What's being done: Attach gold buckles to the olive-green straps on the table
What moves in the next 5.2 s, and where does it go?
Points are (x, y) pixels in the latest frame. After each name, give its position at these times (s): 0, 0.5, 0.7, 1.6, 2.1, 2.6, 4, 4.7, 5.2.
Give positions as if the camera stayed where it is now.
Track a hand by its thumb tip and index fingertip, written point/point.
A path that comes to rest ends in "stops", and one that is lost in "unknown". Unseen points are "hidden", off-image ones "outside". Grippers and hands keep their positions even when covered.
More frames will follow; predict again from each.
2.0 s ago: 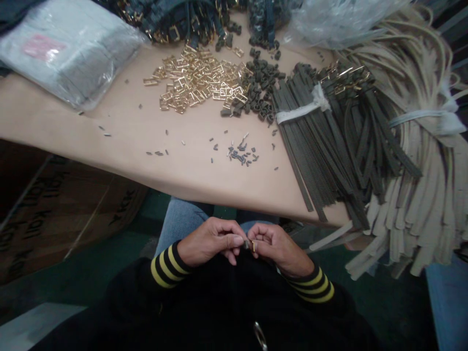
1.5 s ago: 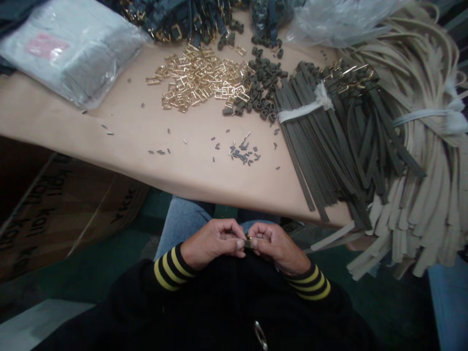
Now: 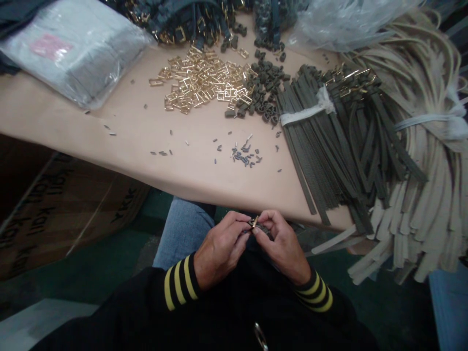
olive-green strap: (260, 228) (255, 237) (254, 245) (252, 248) (255, 199) (245, 170) (281, 175) (289, 182) (288, 191)
gold buckle: (254, 223) (249, 235) (250, 243) (237, 240) (232, 201) (213, 182) (236, 207) (241, 213) (230, 212)
small olive-green keeper loop: hidden hidden hidden hidden hidden (234, 108) (246, 205) (250, 215) (247, 215)
left hand: (248, 236)/(256, 233) (249, 234)/(253, 227) (252, 242)/(249, 236) (247, 246)/(243, 250) (244, 199)/(236, 211) (228, 177)/(221, 192) (244, 209)/(242, 215) (248, 212)/(249, 214) (246, 215)/(240, 216)
right hand: (255, 228)/(259, 224) (254, 244)/(257, 245) (254, 247)/(258, 249) (254, 251)/(249, 253) (248, 201)/(244, 195) (236, 113)/(234, 114) (252, 210)/(247, 211) (254, 216)/(249, 214) (251, 217)/(246, 217)

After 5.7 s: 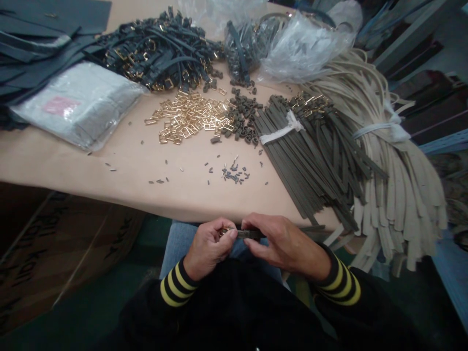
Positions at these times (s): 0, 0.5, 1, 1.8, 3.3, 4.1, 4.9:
olive-green strap: (256, 234) (256, 236) (250, 240) (252, 239) (277, 223) (302, 137) (243, 231)
small olive-green keeper loop: (247, 234) (245, 236) (244, 239) (246, 239) (269, 222) hidden hidden
left hand: (238, 231)/(232, 238) (236, 236)/(233, 240) (236, 240)/(232, 245) (239, 236)/(237, 239) unknown
right hand: (248, 240)/(242, 236) (245, 243)/(240, 237) (248, 243)/(253, 256) (251, 243)/(255, 255) (284, 220)/(278, 229) (306, 134)/(306, 139) (246, 234)/(248, 239)

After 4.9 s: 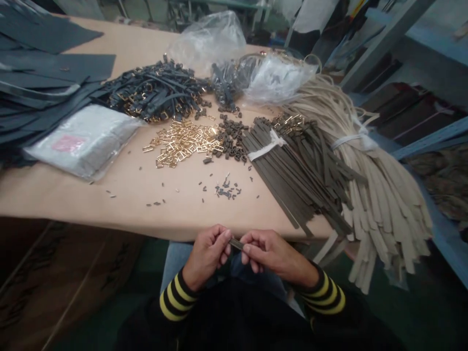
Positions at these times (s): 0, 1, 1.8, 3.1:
olive-green strap: (238, 246) (235, 255) (234, 263) (224, 236)
left hand: (234, 231)/(229, 246) (232, 257)/(238, 259) (231, 259)/(233, 267) (222, 237)/(222, 234)
right hand: (241, 248)/(243, 253) (235, 262)/(236, 259) (236, 270)/(240, 266) (229, 242)/(234, 247)

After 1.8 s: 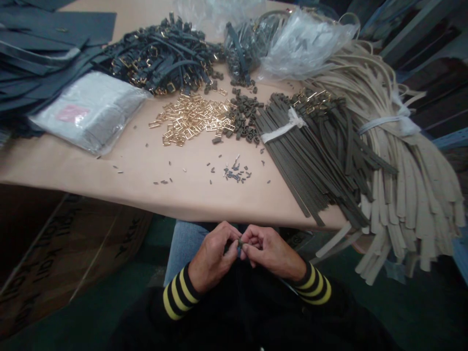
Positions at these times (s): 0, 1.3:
olive-green strap: (241, 246) (232, 219)
left hand: (237, 241)/(239, 249) (229, 219)/(229, 216)
right hand: (242, 252)/(246, 249) (236, 225)/(240, 230)

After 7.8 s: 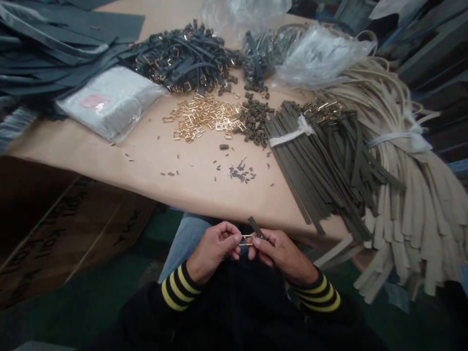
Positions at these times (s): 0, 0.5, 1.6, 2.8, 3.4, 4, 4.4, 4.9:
olive-green strap: (257, 229) (258, 230) (262, 237) (247, 247) (246, 242) stops
gold buckle: (246, 240) (248, 243) (247, 246) (256, 251) (258, 247) (251, 250) stops
left hand: (246, 236)/(239, 238) (248, 236)/(246, 237) (249, 242)/(246, 240) (257, 251)/(247, 247) (257, 250)/(251, 249) (250, 242)/(245, 244) (251, 243)/(245, 246) (252, 246)/(248, 250)
right hand: (252, 239)/(251, 255) (250, 240)/(255, 253) (249, 243)/(255, 256) (254, 250)/(255, 248) (254, 247)/(256, 248) (253, 247)/(252, 250) (259, 250)/(253, 246) (251, 252)/(252, 251)

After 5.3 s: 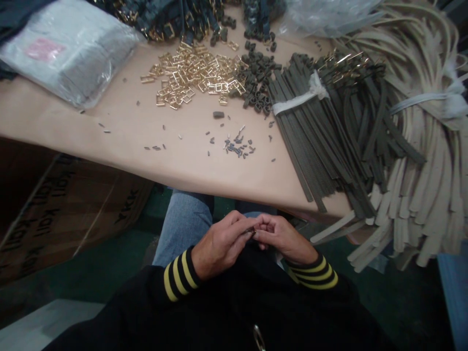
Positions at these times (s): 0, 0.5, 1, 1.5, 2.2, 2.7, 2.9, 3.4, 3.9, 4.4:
olive-green strap: (251, 234) (245, 239) (247, 241) (244, 241) (248, 233) (251, 233) (251, 235) (246, 240) (235, 226) (247, 192)
gold buckle: (251, 234) (257, 239) (254, 242) (245, 239) (241, 233) (242, 234) (238, 234) (230, 238) (223, 215) (216, 195)
left hand: (248, 236)/(265, 228) (243, 248)/(262, 239) (244, 242)/(250, 245) (246, 242)/(241, 242) (244, 234)/(238, 235) (245, 234)/(236, 232) (247, 242)/(235, 229) (239, 238)/(227, 232) (236, 221)/(230, 222) (228, 192)/(224, 204)
right hand: (249, 234)/(255, 232) (251, 241)/(254, 241) (249, 245)/(250, 241) (244, 242)/(245, 241) (243, 235)/(240, 237) (244, 235)/(244, 237) (245, 240)/(248, 242) (252, 246)/(255, 246) (242, 229)/(240, 225) (251, 123)/(250, 130)

